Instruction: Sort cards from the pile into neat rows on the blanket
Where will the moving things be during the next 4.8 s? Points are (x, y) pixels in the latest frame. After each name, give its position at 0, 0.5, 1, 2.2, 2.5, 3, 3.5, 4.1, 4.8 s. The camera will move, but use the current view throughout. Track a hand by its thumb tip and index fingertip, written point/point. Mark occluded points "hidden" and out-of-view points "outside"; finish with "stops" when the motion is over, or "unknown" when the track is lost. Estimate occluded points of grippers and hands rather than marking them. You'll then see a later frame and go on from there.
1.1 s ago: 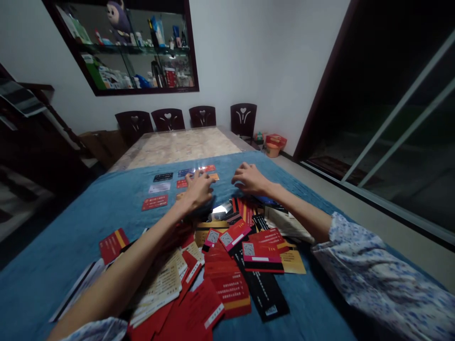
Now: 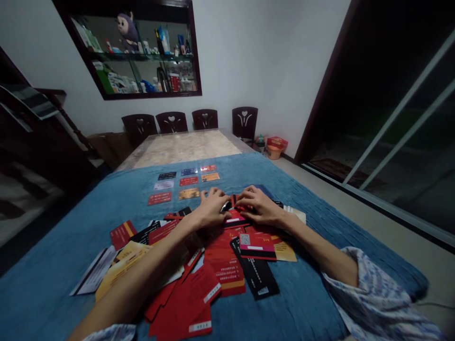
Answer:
red card with gold print: (233, 217) (235, 216) (235, 213) (235, 198) (235, 197) (235, 194) (236, 195) (227, 184) (213, 169)
left hand: (230, 215)/(232, 205) (227, 210)/(229, 211) (222, 210)/(227, 215) (221, 199)/(229, 195) (222, 197)/(228, 189) (222, 200)/(227, 191) (222, 201)/(228, 190) (215, 191)/(219, 181) (204, 178)/(206, 169)
right hand: (240, 213)/(235, 210) (240, 227)/(235, 210) (241, 219)/(236, 214) (245, 203)/(236, 189) (245, 202)/(238, 190) (243, 200)/(239, 184) (242, 201)/(238, 185) (233, 191)/(230, 178) (221, 174)/(219, 168)

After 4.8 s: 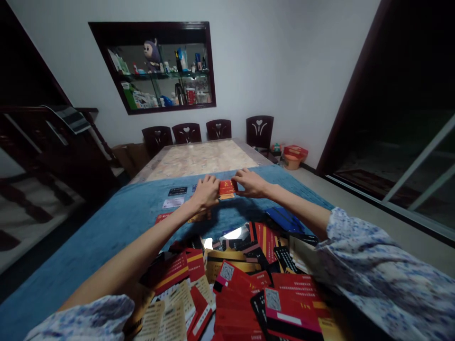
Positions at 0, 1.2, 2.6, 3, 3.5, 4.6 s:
right hand: (237, 193)/(234, 185) (230, 187)/(228, 185) (229, 187)/(228, 181) (238, 184)/(232, 174) (263, 196)/(257, 192) (289, 224)/(281, 219)

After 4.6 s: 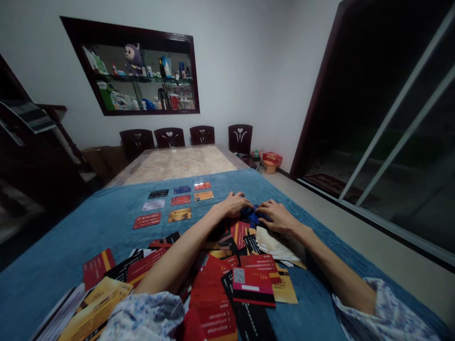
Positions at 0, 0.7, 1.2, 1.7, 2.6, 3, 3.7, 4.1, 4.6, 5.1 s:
dark blue card: (252, 213) (247, 211) (250, 211) (250, 204) (252, 209) (250, 207) (248, 204) (248, 202) (236, 202) (214, 201)
left hand: (238, 211)/(253, 211) (235, 208)/(244, 209) (237, 210)/(248, 208) (239, 210)/(248, 210) (240, 208)/(248, 204) (237, 210)/(247, 203) (235, 205)/(243, 199) (236, 204)/(244, 196) (222, 209)/(230, 194) (203, 210)/(208, 197)
right hand: (258, 218)/(253, 215) (256, 216)/(252, 212) (258, 215)/(255, 215) (258, 207)/(254, 206) (258, 206)/(251, 203) (259, 210)/(253, 202) (257, 209)/(252, 197) (256, 207)/(253, 195) (243, 208)/(241, 194) (222, 207)/(220, 194)

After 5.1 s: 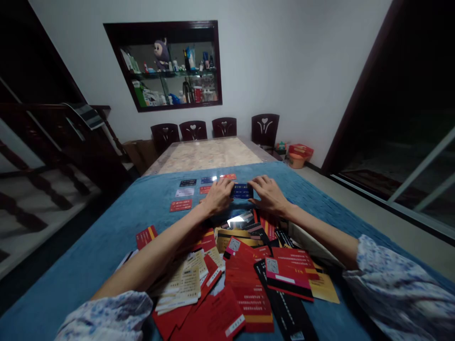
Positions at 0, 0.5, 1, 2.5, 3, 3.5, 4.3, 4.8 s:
dark blue card: (242, 190) (220, 183) (210, 176) stops
left hand: (230, 198)/(235, 186) (214, 191)/(217, 181) (204, 184)/(207, 178) unknown
right hand: (250, 197)/(247, 184) (228, 190)/(226, 178) (218, 182)/(217, 176) (216, 184)/(214, 180) (216, 184)/(214, 180) (226, 178)/(222, 173) (258, 185)/(254, 183) (286, 203)/(281, 201)

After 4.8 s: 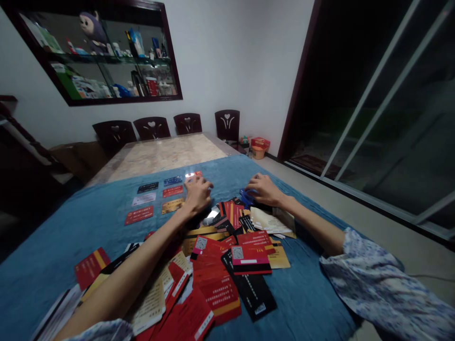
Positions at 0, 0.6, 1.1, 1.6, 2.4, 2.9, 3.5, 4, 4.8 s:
black card with gold print: hidden hidden hidden (262, 214) (260, 202) (259, 203) (259, 204) (250, 193) (199, 186)
left hand: (208, 191)/(213, 189) (257, 220)/(263, 221) (260, 222)/(262, 224) (257, 220)/(254, 220) (245, 202)/(252, 200) (243, 209)/(254, 198) (244, 210)/(253, 200) (234, 196)/(242, 187) (189, 199)/(194, 183)
right hand: (248, 193)/(244, 192) (274, 215)/(272, 216) (270, 218)/(265, 217) (268, 220)/(260, 211) (270, 202)/(264, 196) (269, 205)/(261, 198) (267, 211)/(262, 198) (257, 200)/(252, 185) (208, 192)/(200, 178)

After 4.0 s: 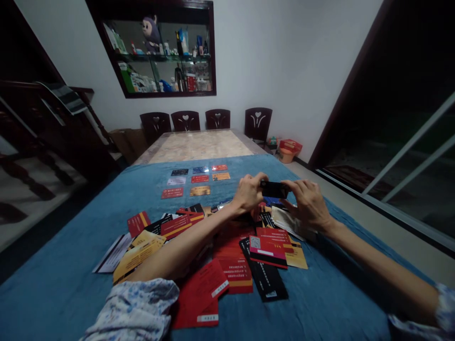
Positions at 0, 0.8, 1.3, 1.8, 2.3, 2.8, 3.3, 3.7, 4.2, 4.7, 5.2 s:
black card with gold print: (274, 189) (225, 175) (227, 184) (226, 186) (227, 186) (226, 186) (226, 186) (227, 186) (226, 186) (227, 185) (223, 186)
left hand: (258, 190)/(267, 183) (214, 185)/(221, 172) (216, 192)/(218, 185) (215, 195)/(218, 187) (215, 194)/(219, 189) (214, 193)/(218, 190) (215, 193)/(219, 190) (217, 190)/(221, 190) (215, 191)/(219, 190) (216, 188)/(220, 188) (246, 197)/(250, 197)
right hand: (281, 197)/(278, 183) (232, 183)/(227, 169) (231, 190)/(227, 180) (231, 193)/(227, 184) (230, 192)/(227, 185) (230, 191)/(226, 185) (230, 191)/(229, 186) (231, 192)/(229, 187) (231, 191)/(229, 187) (235, 187)/(232, 182) (274, 195)/(271, 196)

